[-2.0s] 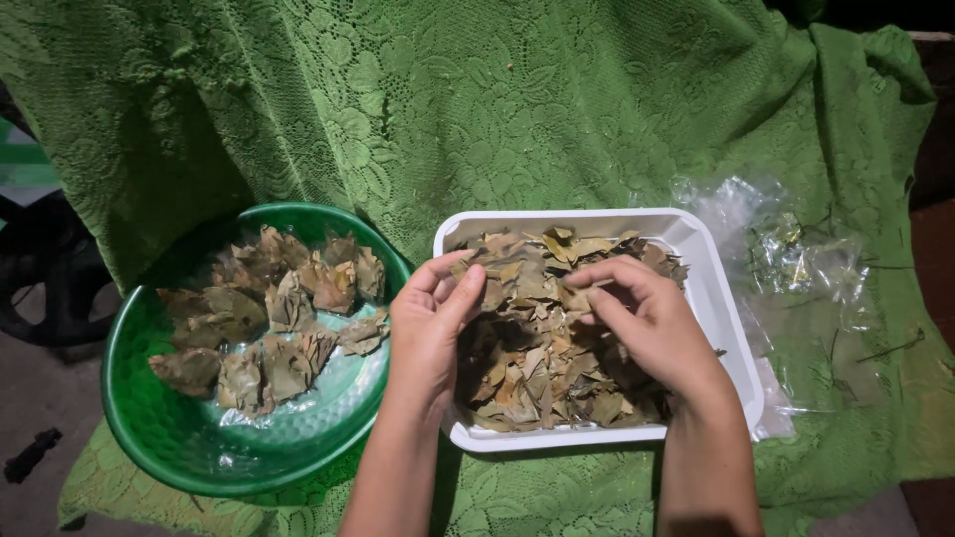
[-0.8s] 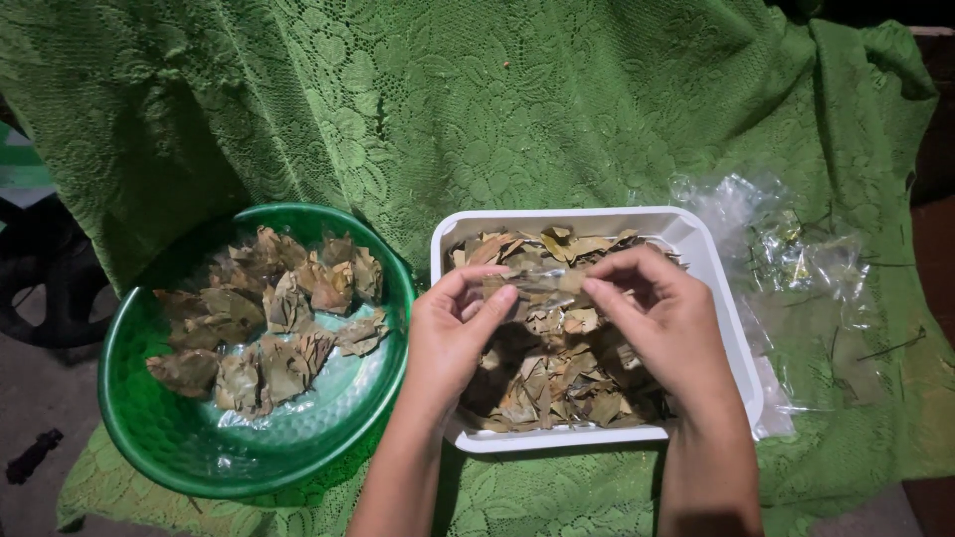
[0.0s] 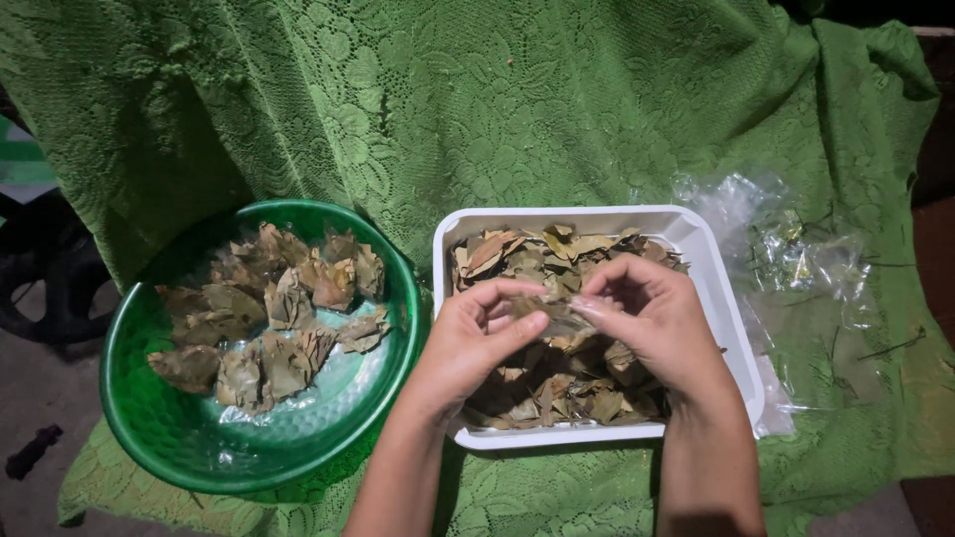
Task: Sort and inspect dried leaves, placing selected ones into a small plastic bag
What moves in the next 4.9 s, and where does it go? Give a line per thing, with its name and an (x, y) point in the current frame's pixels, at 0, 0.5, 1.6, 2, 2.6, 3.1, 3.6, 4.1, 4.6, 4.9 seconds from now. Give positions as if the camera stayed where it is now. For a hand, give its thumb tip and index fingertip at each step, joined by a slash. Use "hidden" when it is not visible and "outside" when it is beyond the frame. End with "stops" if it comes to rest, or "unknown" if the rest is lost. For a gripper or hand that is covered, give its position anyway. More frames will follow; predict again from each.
small plastic packet of dried leaves: (552, 312) (555, 321) (552, 317) (555, 314) (555, 311) (547, 297) (548, 302) (540, 302) (361, 305) (319, 328)
left hand: (555, 321)/(553, 290) (556, 318)/(549, 290) (535, 310)/(531, 283) (535, 308)/(530, 278) (553, 311)/(542, 280) (541, 300)/(526, 278) (540, 300)/(539, 286) (541, 291)/(545, 283) (362, 295)/(369, 279) (310, 307)/(311, 301)
right hand: (571, 306)/(582, 290) (588, 318)/(570, 295) (587, 310)/(580, 280) (584, 304)/(605, 265) (580, 303)/(600, 266) (568, 282)/(575, 252) (563, 291)/(567, 243) (552, 307)/(544, 261) (574, 300)/(580, 254) (609, 292)/(605, 258)

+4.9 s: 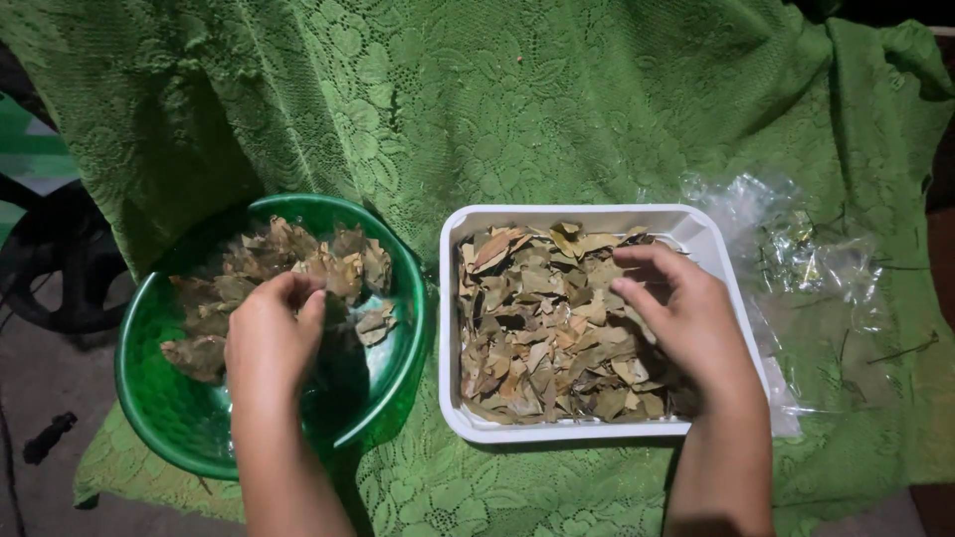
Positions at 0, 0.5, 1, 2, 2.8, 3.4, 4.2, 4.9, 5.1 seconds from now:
small plastic packet of dried leaves: (328, 321) (334, 334) (341, 352) stops
small clear plastic bag: hidden hidden (757, 309) (578, 295) (542, 302) (524, 311) (526, 292) (495, 285) (497, 286)
dried olive-brown leaf: hidden hidden hidden hidden hidden hidden hidden (536, 268) (542, 287)
left hand: (320, 300)/(320, 295) (354, 260)/(346, 235) (537, 313)/(540, 294) (561, 299)/(564, 287) (529, 283)/(539, 277) (531, 309)/(531, 293) (549, 314)/(527, 244) (482, 304)/(485, 274) (486, 301)/(490, 273)
right hand: (615, 291)/(613, 256) (711, 279)/(710, 253) (743, 316)/(752, 295) (600, 296)/(596, 267) (548, 307)/(558, 287) (532, 316)/(530, 287) (564, 285)/(516, 280) (539, 310)/(527, 280) (550, 304)/(555, 291)

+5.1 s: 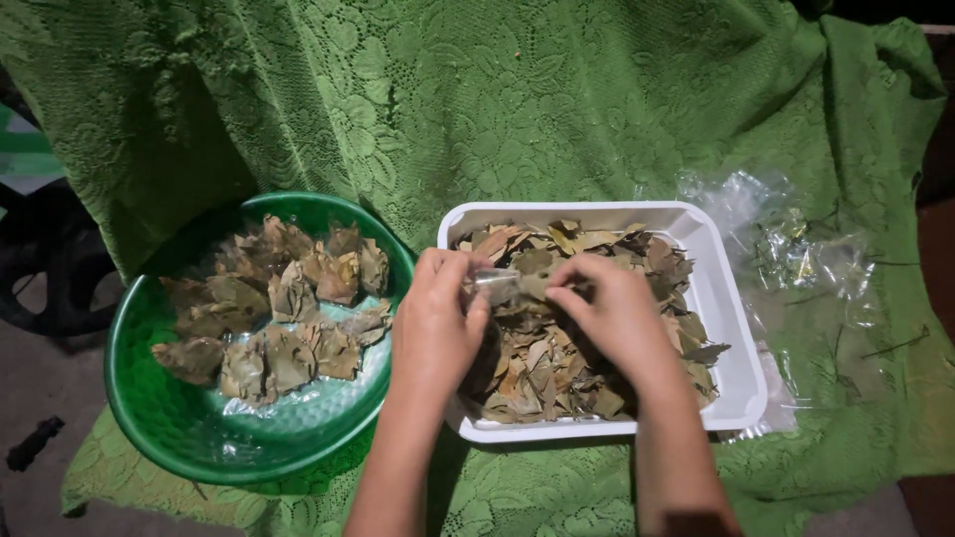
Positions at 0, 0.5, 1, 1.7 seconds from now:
small clear plastic bag: (494, 285) (492, 287) (504, 296) (511, 308)
dried olive-brown leaf: (539, 285) (578, 278) (550, 309) (547, 314)
right hand: (547, 302)/(552, 289) (582, 299)/(582, 286) (565, 326)/(565, 315) (559, 309)/(559, 307)

